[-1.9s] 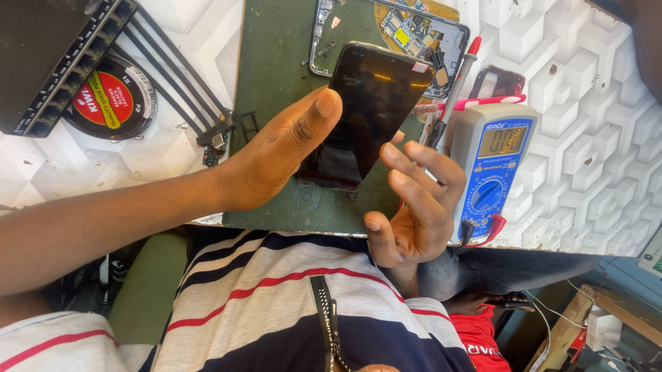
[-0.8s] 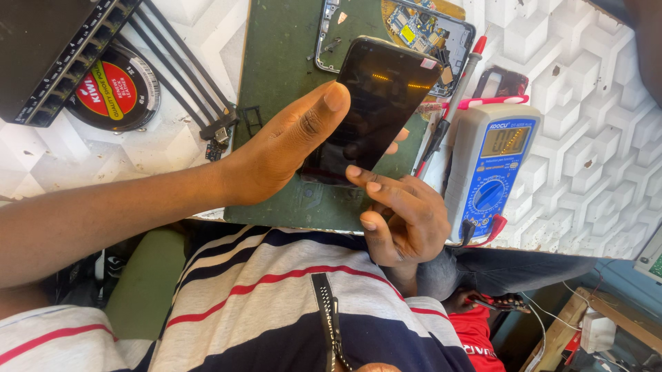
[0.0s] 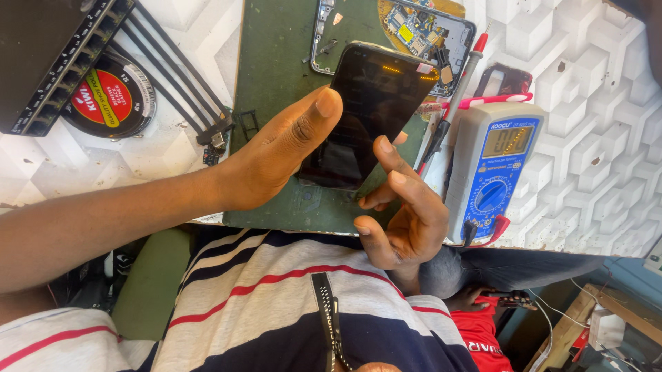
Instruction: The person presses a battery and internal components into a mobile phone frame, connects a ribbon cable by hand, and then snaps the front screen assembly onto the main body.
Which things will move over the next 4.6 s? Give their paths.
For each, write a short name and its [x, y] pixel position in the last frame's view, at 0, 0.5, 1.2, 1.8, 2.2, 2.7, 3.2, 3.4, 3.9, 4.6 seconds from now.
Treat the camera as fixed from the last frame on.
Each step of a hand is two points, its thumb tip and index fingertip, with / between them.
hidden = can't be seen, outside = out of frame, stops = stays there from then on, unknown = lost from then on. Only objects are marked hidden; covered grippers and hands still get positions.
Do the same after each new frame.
left hand: [320, 102]/[323, 138] [316, 101]/[383, 119] [316, 104]/[365, 128] [319, 107]/[382, 118] [316, 105]/[380, 120] [319, 105]/[378, 125] [319, 103]/[382, 117] stops
right hand: [360, 217]/[406, 173] [350, 210]/[373, 192] [361, 214]/[381, 193] [320, 238]/[355, 185] [342, 225]/[367, 194] [358, 211]/[372, 196] [377, 208]/[397, 180] [376, 211]/[394, 182] [366, 207]/[381, 181] [369, 206]/[377, 186]

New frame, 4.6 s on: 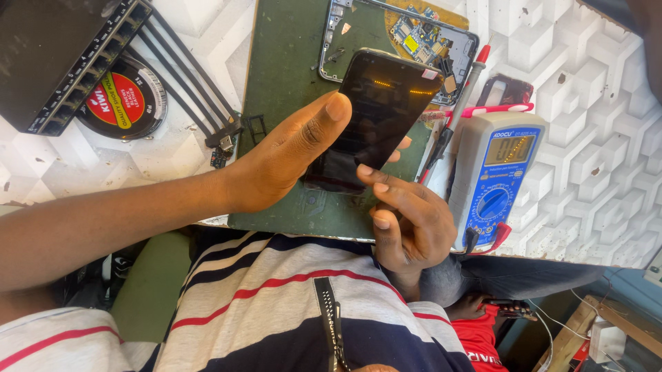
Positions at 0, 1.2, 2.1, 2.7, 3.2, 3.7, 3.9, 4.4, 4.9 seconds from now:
black smartphone: [369, 120] [372, 119] [370, 117] [371, 117] [367, 117] [356, 126] [360, 133] [358, 176] [360, 189]
left hand: [330, 107]/[390, 125] [334, 108]/[388, 119] [328, 108]/[382, 123] [326, 112]/[381, 127] [327, 110]/[383, 123] [316, 111]/[383, 128] [318, 117]/[388, 134] [314, 182]/[384, 152] [303, 199]/[392, 157]
right hand: [375, 208]/[383, 189] [372, 223]/[386, 187] [367, 217]/[381, 190] [371, 216]/[390, 185] [367, 212]/[380, 186] [362, 221]/[373, 202] [351, 234]/[363, 216] [392, 243]/[407, 223] [390, 265]/[409, 233]

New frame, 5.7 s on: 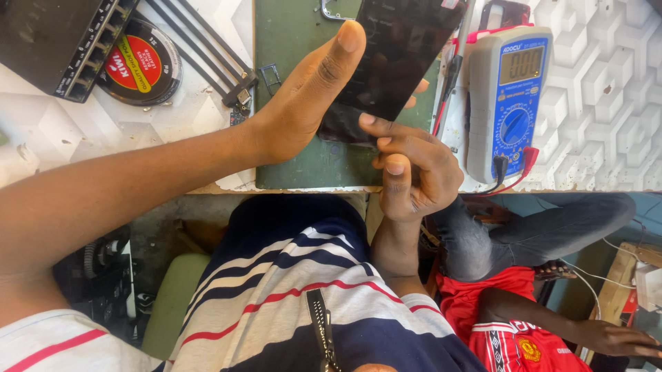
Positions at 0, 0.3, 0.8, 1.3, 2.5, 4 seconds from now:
black smartphone: [387, 64] [385, 65] [395, 66] [396, 64] [399, 42] [419, 57]
left hand: [338, 39]/[408, 62] [337, 37]/[358, 78] [341, 43]/[410, 64] [341, 49]/[410, 64] outside/[431, 19] [382, 14]/[443, 46]
right hand: [396, 156]/[390, 139] [393, 154]/[391, 128] [407, 159]/[393, 139] [409, 149]/[404, 122] [424, 137]/[512, 76] [433, 141]/[522, 71]

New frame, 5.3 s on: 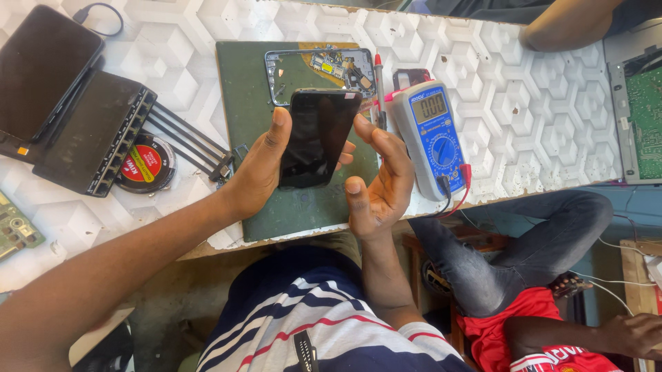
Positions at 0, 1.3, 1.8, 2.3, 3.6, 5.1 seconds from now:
black smartphone: [318, 137] [308, 133] [306, 134] [302, 130] [299, 133] [292, 133]
left hand: [276, 110]/[339, 121] [263, 107]/[325, 117] [260, 109]/[321, 129] [294, 127]/[320, 132] [249, 115]/[321, 125] [237, 105]/[315, 111]
right hand: [352, 180]/[381, 130] [327, 189]/[349, 143] [332, 187]/[347, 149] [339, 181]/[356, 144] [322, 188]/[338, 148] [330, 185]/[337, 156]

